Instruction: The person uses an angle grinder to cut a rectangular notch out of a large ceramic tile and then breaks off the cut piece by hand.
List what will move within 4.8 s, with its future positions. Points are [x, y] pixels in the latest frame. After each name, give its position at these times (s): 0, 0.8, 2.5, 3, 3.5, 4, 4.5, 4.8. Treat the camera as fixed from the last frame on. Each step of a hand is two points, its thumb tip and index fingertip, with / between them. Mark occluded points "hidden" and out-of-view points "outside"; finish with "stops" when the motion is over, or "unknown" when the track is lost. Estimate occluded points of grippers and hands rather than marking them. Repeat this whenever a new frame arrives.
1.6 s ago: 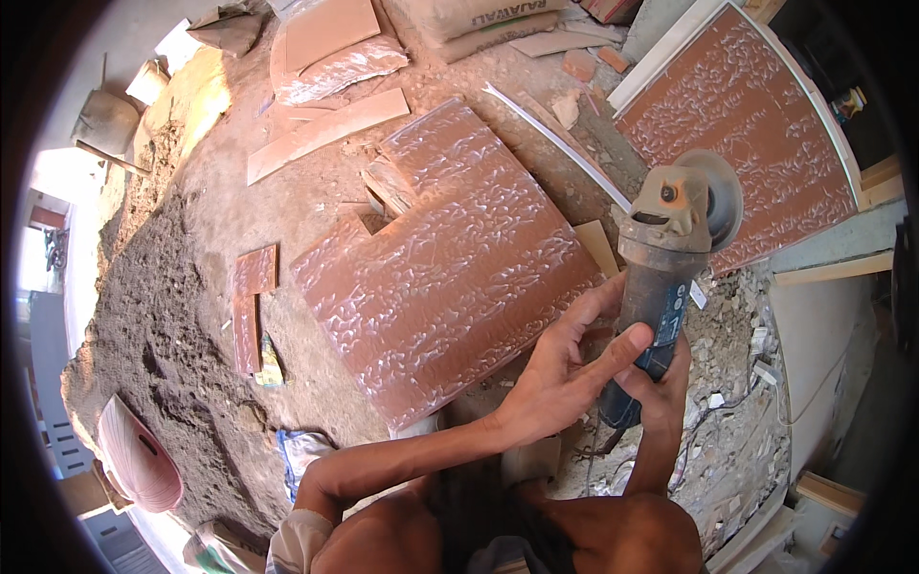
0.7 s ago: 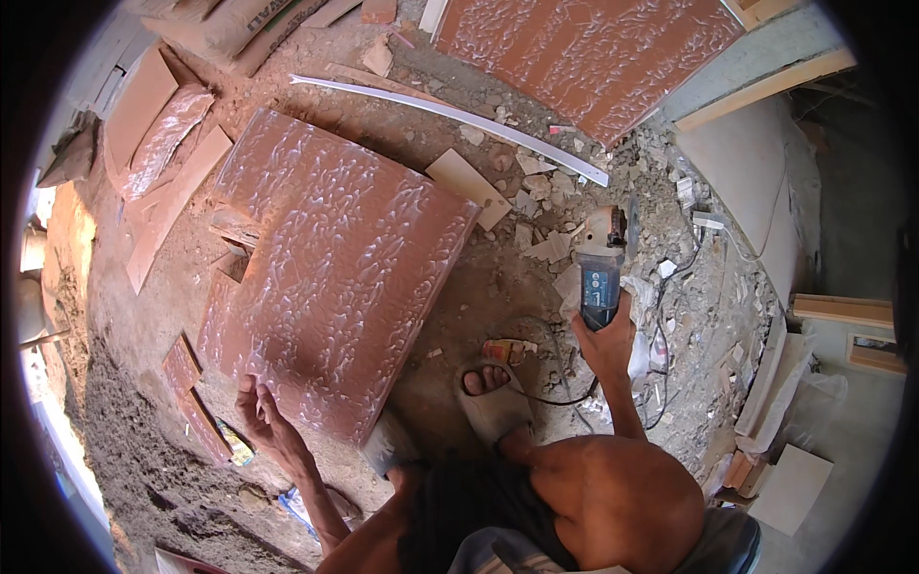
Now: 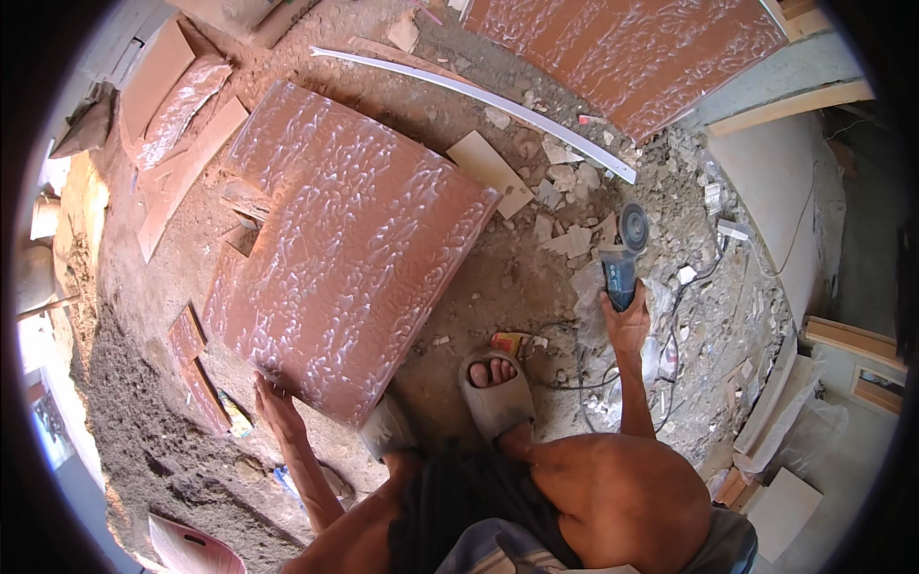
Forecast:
large notched ceramic tile: [349, 244] [352, 243] [149, 176] [169, 244] [206, 196] [288, 225] [312, 249] [316, 253]
left hand: [255, 374]/[267, 366] [257, 360]/[272, 356] [98, 352]/[124, 349] [61, 328]/[69, 307] [76, 321]/[84, 316] [185, 336]/[193, 331] [237, 356]/[255, 347] [241, 348]/[260, 338]

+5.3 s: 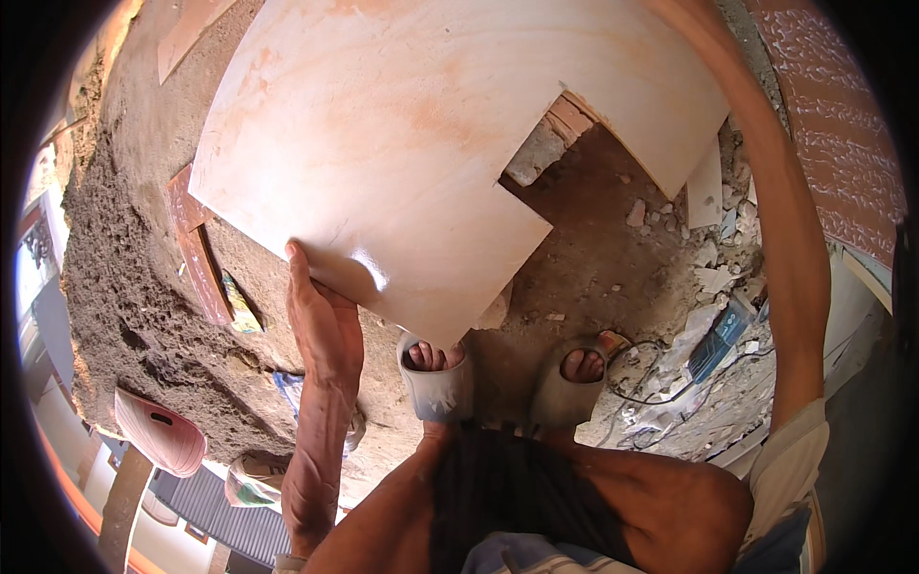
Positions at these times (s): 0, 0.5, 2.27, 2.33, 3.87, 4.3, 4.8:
blue angle grinder: [729, 327] [729, 327] [729, 327] [729, 327] [721, 342] [806, 326] [807, 319]
large notched ceramic tile: [438, 115] [457, 130] [492, 115] [492, 115] [492, 115] [492, 115] [471, 102]
left hand: [289, 253]/[322, 236] [365, 285]/[407, 263] [474, 320]/[475, 339] [485, 321]/[484, 340] [738, 389]/[712, 368] [298, 22]/[276, 38] outside/[307, 7]
right hand: outside [603, 185]/[603, 163] [716, 360]/[746, 365] [695, 358]/[727, 365] [687, 489]/[648, 457] [769, 420]/[792, 322] [782, 358]/[794, 293]

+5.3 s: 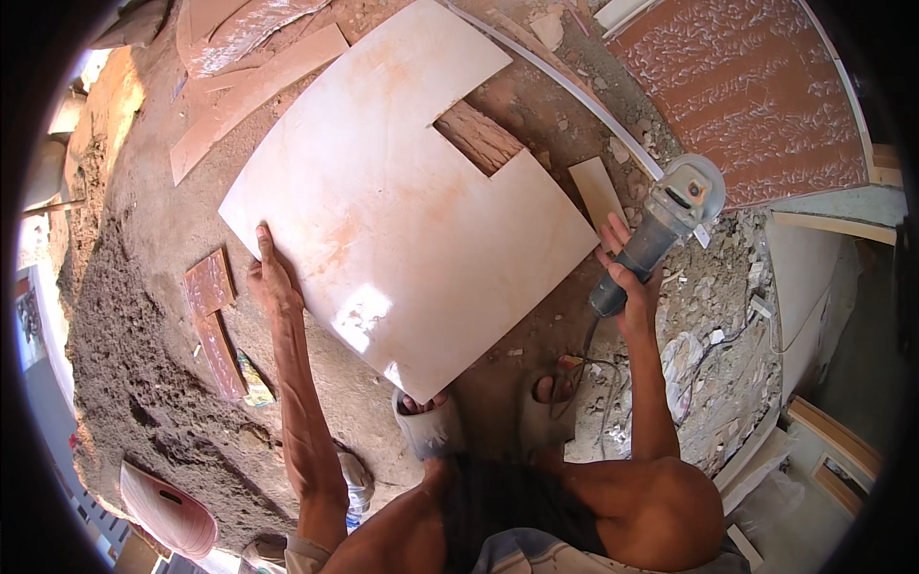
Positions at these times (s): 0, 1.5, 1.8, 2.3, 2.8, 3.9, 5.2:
blue angle grinder: [656, 234] [609, 120] [695, 184] [689, 217] [659, 189] [654, 169] [652, 151]
large notched ceramic tile: [399, 208] [240, 105] [297, 47] [359, 27] [348, 25] [362, 37] hidden
left hand: [266, 225]/[281, 240] [80, 243]/[89, 227] [52, 188]/[66, 177] unknown
right hand: [616, 266]/[632, 219] [584, 146]/[583, 126] [718, 241]/[669, 179] [760, 274]/[680, 226] [742, 223]/[670, 196] [746, 195]/[643, 164] [741, 188]/[655, 159]

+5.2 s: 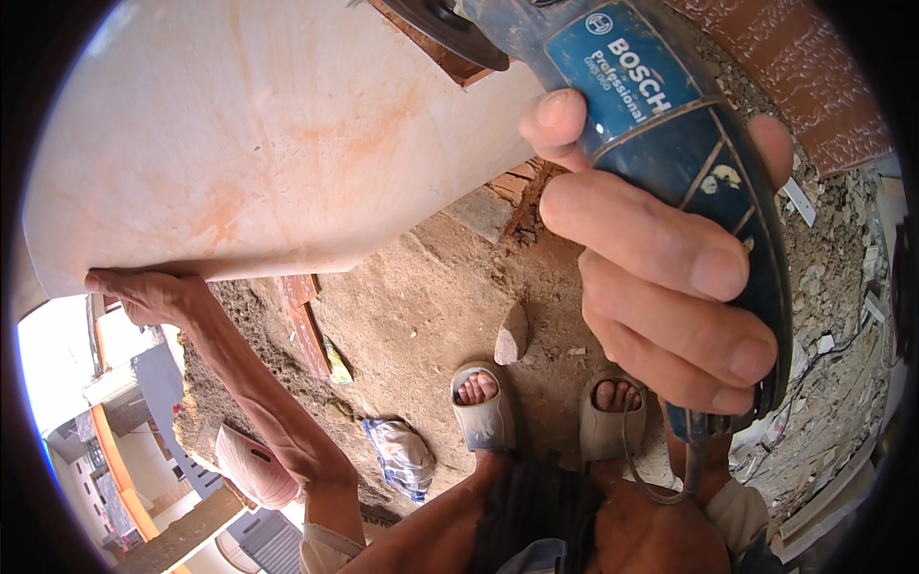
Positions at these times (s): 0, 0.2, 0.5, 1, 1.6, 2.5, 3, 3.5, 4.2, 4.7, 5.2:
blue angle grinder: [629, 86] [622, 86] [620, 86] [578, 95] [652, 102] [648, 152] [630, 163] [630, 158] [637, 183] [654, 187] [653, 176]
large notched ceramic tile: hidden hidden hidden hidden [282, 96] [291, 109] [299, 113] [299, 120] [317, 124] stops
right hand: [748, 100]/[498, 102] [748, 96]/[488, 100] [746, 95]/[489, 105] [736, 93]/[486, 110] [759, 120]/[559, 120] [722, 233]/[616, 178] [675, 218]/[581, 182] [666, 160]/[546, 181] [651, 135]/[557, 166] [650, 121]/[560, 160] [667, 100]/[564, 149]

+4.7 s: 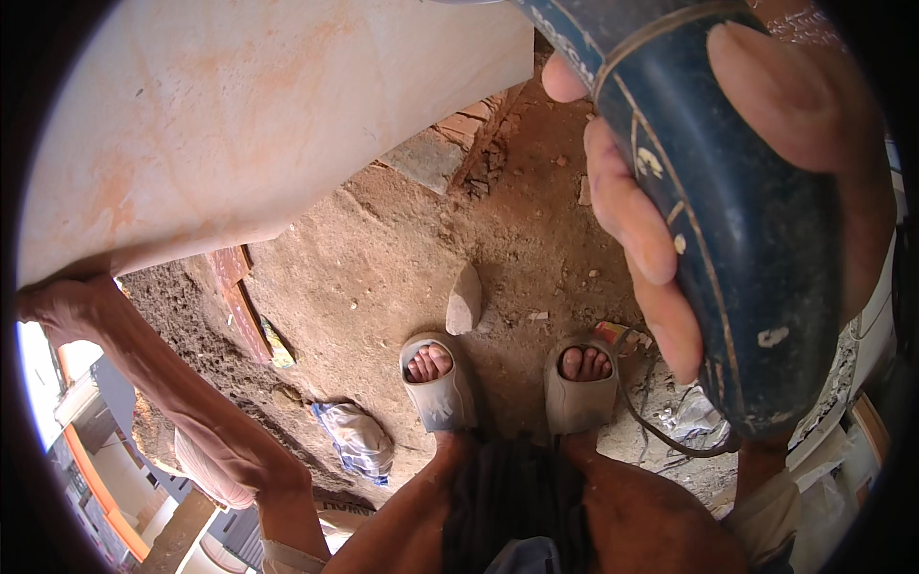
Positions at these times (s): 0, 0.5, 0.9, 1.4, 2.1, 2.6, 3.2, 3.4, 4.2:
blue angle grinder: [696, 100] [700, 85] [703, 68] [692, 74] [676, 42] [851, 227] [837, 252] [823, 231] [745, 200]
large notched ceramic tile: [237, 75] [232, 75] [231, 74] [228, 76] [204, 46] [201, 35] [281, 140] [301, 158] [368, 159]
right hand: [716, 0]/[546, 67] outside/[555, 49] outside/[560, 37] unknown

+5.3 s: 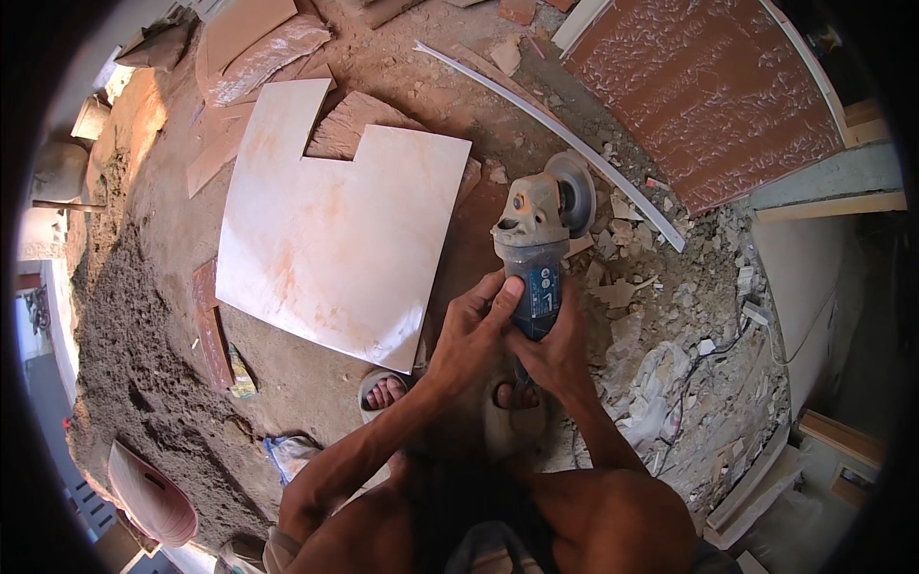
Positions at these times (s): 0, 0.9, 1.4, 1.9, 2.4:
blue angle grinder: [537, 251] [519, 124] [507, 118] [505, 125] [473, 103]
left hand: [519, 286]/[528, 276] [260, 313]/[256, 316] [223, 247]/[211, 251] [224, 218]/[216, 226] [275, 327]/[289, 333]
right hand: [504, 321]/[539, 277] [525, 164]/[545, 129] [510, 153]/[533, 121] [512, 160]/[541, 134] [427, 157]/[445, 134]

